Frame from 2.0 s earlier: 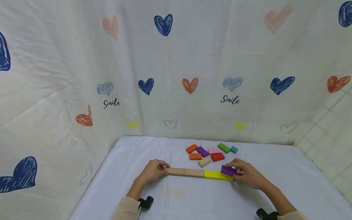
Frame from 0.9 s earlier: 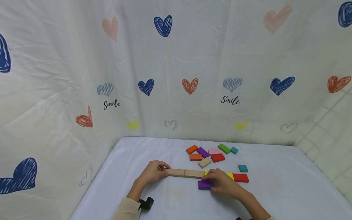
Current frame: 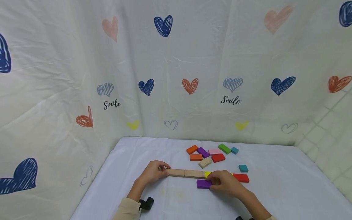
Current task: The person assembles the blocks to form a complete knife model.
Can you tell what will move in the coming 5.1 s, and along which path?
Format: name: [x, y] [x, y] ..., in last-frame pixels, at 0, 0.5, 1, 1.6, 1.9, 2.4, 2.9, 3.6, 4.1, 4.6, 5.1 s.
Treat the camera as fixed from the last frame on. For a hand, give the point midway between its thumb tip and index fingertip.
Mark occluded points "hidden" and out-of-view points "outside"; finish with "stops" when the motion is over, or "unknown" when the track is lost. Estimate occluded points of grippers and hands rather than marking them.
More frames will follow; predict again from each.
right hand: [212, 186] [209, 184] [207, 183] [207, 183] [207, 184] [208, 184] [208, 184] [215, 168] [226, 158] [225, 160] [225, 162]

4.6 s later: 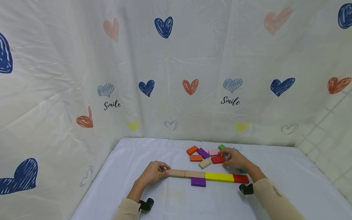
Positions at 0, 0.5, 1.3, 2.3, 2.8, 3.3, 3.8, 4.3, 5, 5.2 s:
red rectangular block: [218, 159] [219, 162] [223, 166] [220, 184] [217, 184] [216, 184] stops
right hand: [225, 160] [225, 163] [229, 168] [226, 186] [224, 187] [223, 187] [223, 186] [221, 186] [221, 185] [221, 179]

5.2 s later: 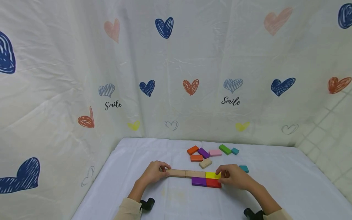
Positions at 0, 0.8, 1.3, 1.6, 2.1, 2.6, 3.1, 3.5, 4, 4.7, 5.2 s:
short plain wooden block: [206, 163] [206, 163] [206, 163] [206, 163] [208, 163] [217, 164] [230, 177] [232, 185] stops
right hand: [221, 179] [213, 163] [212, 165] [212, 165] [214, 165] [223, 165] [236, 178] [239, 185] [239, 186] stops

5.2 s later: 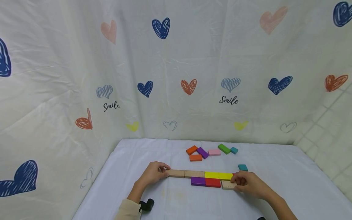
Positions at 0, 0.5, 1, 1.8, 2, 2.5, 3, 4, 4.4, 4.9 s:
small teal square block: [243, 167] [243, 167] [243, 167] [243, 167] [243, 167] [243, 167] [242, 167] [246, 170] [245, 178] [241, 184]
right hand: [238, 187] [238, 187] [236, 186] [236, 186] [238, 182] [248, 167] [248, 168] [250, 172] [249, 180] [246, 186]

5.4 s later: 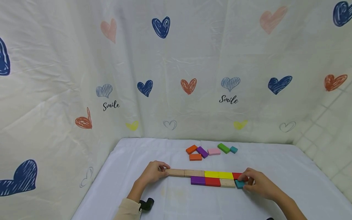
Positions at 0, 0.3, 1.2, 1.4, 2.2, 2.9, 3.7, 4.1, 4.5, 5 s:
pink rectangular block: [214, 152] [214, 152] [214, 152] [214, 152] [214, 152] [213, 153] [219, 157] [222, 164] [221, 177] [209, 185]
right hand: [245, 186] [246, 185] [245, 185] [245, 185] [229, 154] [220, 153] [225, 159] [228, 167] [226, 178] [214, 187]

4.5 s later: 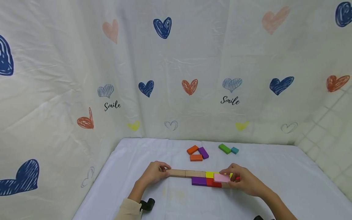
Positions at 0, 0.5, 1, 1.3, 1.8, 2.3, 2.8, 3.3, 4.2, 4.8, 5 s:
pink rectangular block: [222, 178] [210, 186] [203, 187] [201, 188] stops
right hand: [227, 179] [215, 188] [209, 190] [208, 191] [207, 192] [208, 192] [208, 191] [210, 183] [206, 159] [202, 159] [201, 160]

